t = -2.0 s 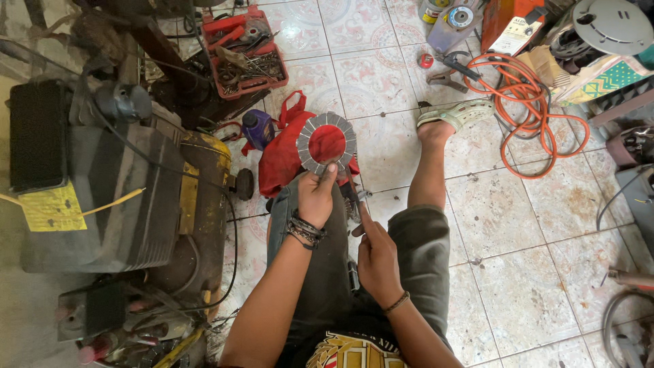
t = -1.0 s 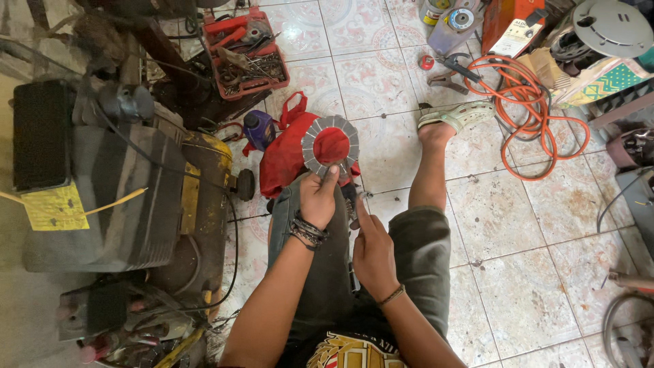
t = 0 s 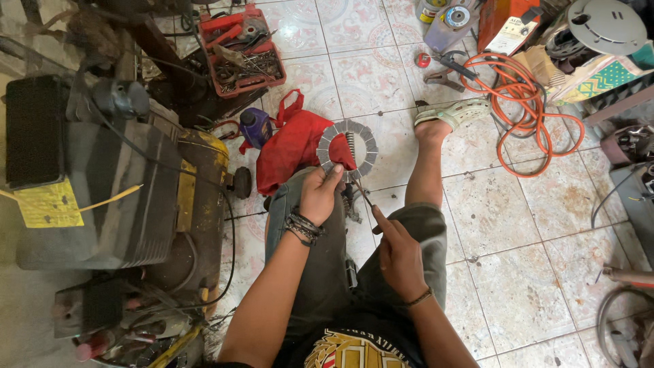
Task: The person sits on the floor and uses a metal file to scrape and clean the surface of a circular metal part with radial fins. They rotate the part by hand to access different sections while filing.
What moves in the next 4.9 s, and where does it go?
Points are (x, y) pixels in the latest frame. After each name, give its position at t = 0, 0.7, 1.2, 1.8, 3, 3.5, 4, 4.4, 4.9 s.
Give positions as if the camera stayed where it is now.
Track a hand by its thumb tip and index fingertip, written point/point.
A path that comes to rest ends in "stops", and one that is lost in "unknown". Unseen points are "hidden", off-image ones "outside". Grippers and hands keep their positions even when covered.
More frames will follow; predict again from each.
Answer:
gray segmented metal ring: (347, 151) (352, 155) (344, 150) (361, 164) (358, 164) stops
metal file: (373, 210) (375, 212) (367, 205) (413, 180) (395, 198) (367, 200) (366, 200) (370, 209) (366, 199)
left hand: (339, 165)/(342, 186) (344, 168)/(345, 191) (334, 165)/(337, 187) (347, 178)/(345, 193) (355, 186)/(357, 190) stops
right hand: (389, 240)/(376, 209) (387, 243)/(376, 210) (381, 236)/(368, 205) (398, 202)/(420, 178) (395, 224)/(400, 193) (378, 230)/(370, 201) (378, 231)/(367, 200) (383, 239)/(371, 207) (377, 232)/(367, 200)

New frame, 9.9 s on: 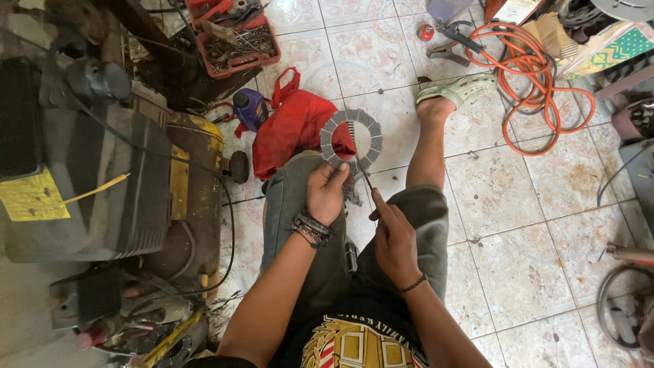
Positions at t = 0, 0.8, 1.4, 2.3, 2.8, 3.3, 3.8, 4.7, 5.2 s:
metal file: (371, 188) (369, 190) (371, 194) (365, 184) (363, 180) (366, 185) (368, 190) (358, 177) (359, 176)
right hand: (384, 220)/(376, 190) (381, 220)/(373, 192) (383, 223)/(373, 195) (378, 217)/(368, 184) (376, 212)/(364, 182) (379, 219)/(367, 187) (384, 223)/(370, 190) (372, 213)/(360, 177) (374, 210)/(359, 178)

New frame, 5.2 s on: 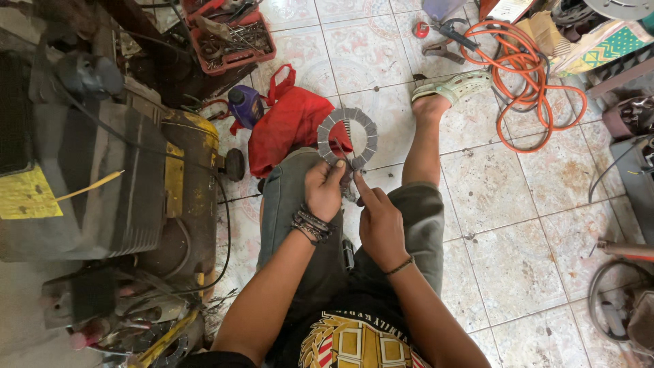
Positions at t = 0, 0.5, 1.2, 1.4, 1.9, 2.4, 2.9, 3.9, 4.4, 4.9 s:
left hand: (339, 164)/(341, 179) (339, 162)/(341, 180) (335, 158)/(340, 177) stops
right hand: (371, 207)/(356, 174) (374, 213)/(359, 178) (369, 206)/(355, 173) (376, 219)/(362, 184) (369, 209)/(355, 174) stops

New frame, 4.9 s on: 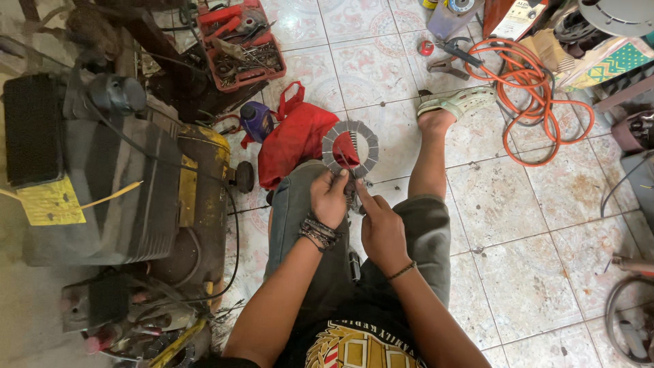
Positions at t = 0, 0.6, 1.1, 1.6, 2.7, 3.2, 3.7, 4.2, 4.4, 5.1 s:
metal file: (358, 181) (360, 187) (358, 183) (356, 181) (358, 185) (360, 181) (360, 179) (364, 187) (360, 184) (367, 198)
right hand: (372, 216)/(358, 183) (374, 222)/(360, 188) (374, 217)/(359, 184) (371, 215)/(356, 182) (373, 218)/(358, 185) (373, 216)/(360, 182) (373, 214)/(361, 181) (376, 222)/(366, 187) (372, 218)/(361, 185) (380, 230)/(368, 196)

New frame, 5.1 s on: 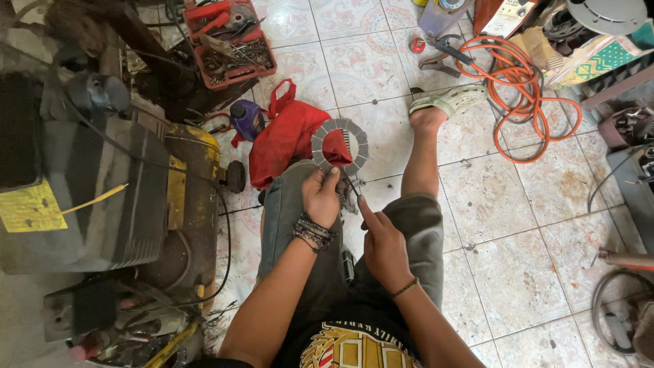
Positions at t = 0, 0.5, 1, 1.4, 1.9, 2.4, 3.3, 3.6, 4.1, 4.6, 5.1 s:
metal file: (360, 197) (357, 191) (354, 189) (383, 211) (368, 191) (380, 192) (367, 203) stops
right hand: (374, 229)/(361, 196) (370, 225)/(359, 191) (368, 222)/(356, 189) (399, 246)/(386, 215) (384, 223)/(370, 191) (385, 219)/(382, 192) (377, 233)/(371, 204) (376, 236)/(371, 207) (372, 237)/(369, 205) (372, 237)/(369, 206) (380, 237)/(369, 209)

